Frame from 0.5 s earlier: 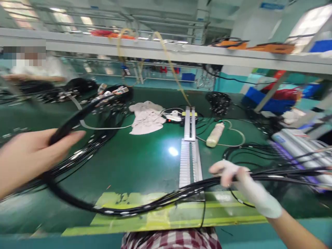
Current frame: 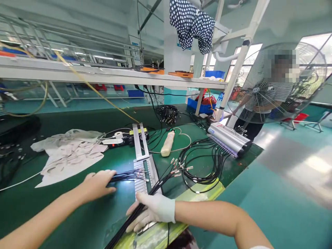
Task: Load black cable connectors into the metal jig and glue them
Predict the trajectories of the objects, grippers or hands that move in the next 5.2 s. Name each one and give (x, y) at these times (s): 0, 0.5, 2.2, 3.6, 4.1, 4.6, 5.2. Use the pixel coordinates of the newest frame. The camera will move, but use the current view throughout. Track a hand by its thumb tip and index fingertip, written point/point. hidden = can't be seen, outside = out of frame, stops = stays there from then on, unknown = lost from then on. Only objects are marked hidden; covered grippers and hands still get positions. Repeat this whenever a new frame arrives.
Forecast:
bundle of black cables with metal connectors: (120, 234) (64, 195) (101, 176) (101, 175) (97, 177) outside outside
left hand: (120, 184)/(122, 174) (116, 191)/(120, 180) unknown
right hand: (139, 190)/(130, 215) (140, 196)/(128, 217) (139, 201)/(127, 219) (138, 201)/(127, 220) (137, 203)/(128, 221) (134, 204)/(128, 219) (128, 209)/(123, 216)

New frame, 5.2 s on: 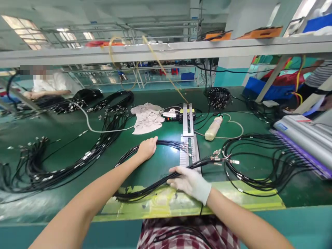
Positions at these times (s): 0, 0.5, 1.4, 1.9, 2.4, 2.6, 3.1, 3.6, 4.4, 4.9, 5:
bundle of black cables with metal connectors: (119, 166) (111, 166) (118, 155) (130, 146) (132, 144) (134, 142) (137, 140) (133, 142) (111, 160) (102, 169) (104, 169)
left hand: (158, 144)/(158, 139) (173, 143)/(169, 143) (169, 146)/(167, 148) (173, 141)/(175, 142) (176, 139)/(179, 139) (176, 138)/(181, 140) (176, 137)/(181, 139) (177, 139)/(180, 140) (172, 146)/(176, 146) (172, 150)/(171, 148) (174, 148)/(173, 147)
right hand: (174, 168)/(170, 171) (191, 133)/(189, 131) (192, 138)/(190, 135) (191, 137)/(189, 135) (191, 136)/(189, 134) (191, 136)/(189, 134) (192, 136)/(190, 134) (191, 137)/(189, 134) stops

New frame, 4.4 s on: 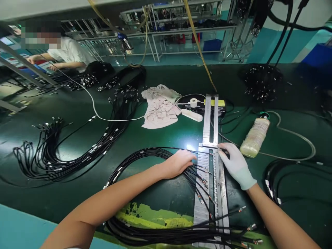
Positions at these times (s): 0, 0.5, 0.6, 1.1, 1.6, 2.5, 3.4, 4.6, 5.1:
bundle of black cables with metal connectors: (109, 183) (100, 191) (103, 190) (116, 175) (128, 163) (122, 175) (136, 168) (136, 167) (135, 171)
left hand: (193, 164)/(198, 162) (194, 168)/(193, 165) (196, 166)/(195, 164) (201, 155)/(204, 156) (203, 152)/(206, 154) (204, 158)/(213, 157) (197, 161)/(206, 161) (200, 161)/(207, 158) (208, 161)/(214, 158)

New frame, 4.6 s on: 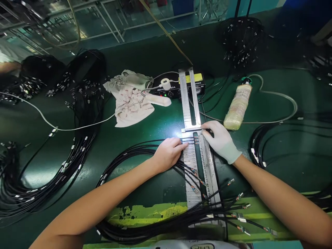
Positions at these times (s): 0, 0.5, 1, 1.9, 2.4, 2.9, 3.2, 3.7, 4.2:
bundle of black cables with metal connectors: (100, 182) (99, 187) (104, 183) (95, 196) (100, 190) (105, 177) (111, 168) (104, 179) (94, 194)
left hand: (182, 149)/(189, 144) (190, 147)/(197, 141) (188, 144)/(198, 138) (177, 149)/(180, 149) (183, 149)/(185, 147) (184, 148)/(187, 148) (185, 145)/(190, 145) (178, 152)/(187, 147) (183, 149)/(183, 150)

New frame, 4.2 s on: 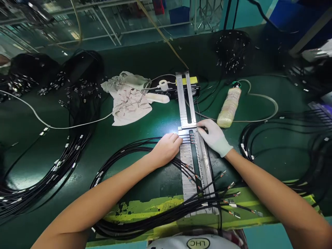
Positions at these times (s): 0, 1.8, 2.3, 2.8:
bundle of black cables with metal connectors: (94, 183) outside (120, 189) (112, 159)
left hand: (180, 144)/(180, 145) (157, 172)/(161, 165) unknown
right hand: (200, 129)/(197, 126) (182, 184)/(181, 179) (187, 182)/(183, 154) (177, 172)/(168, 160)

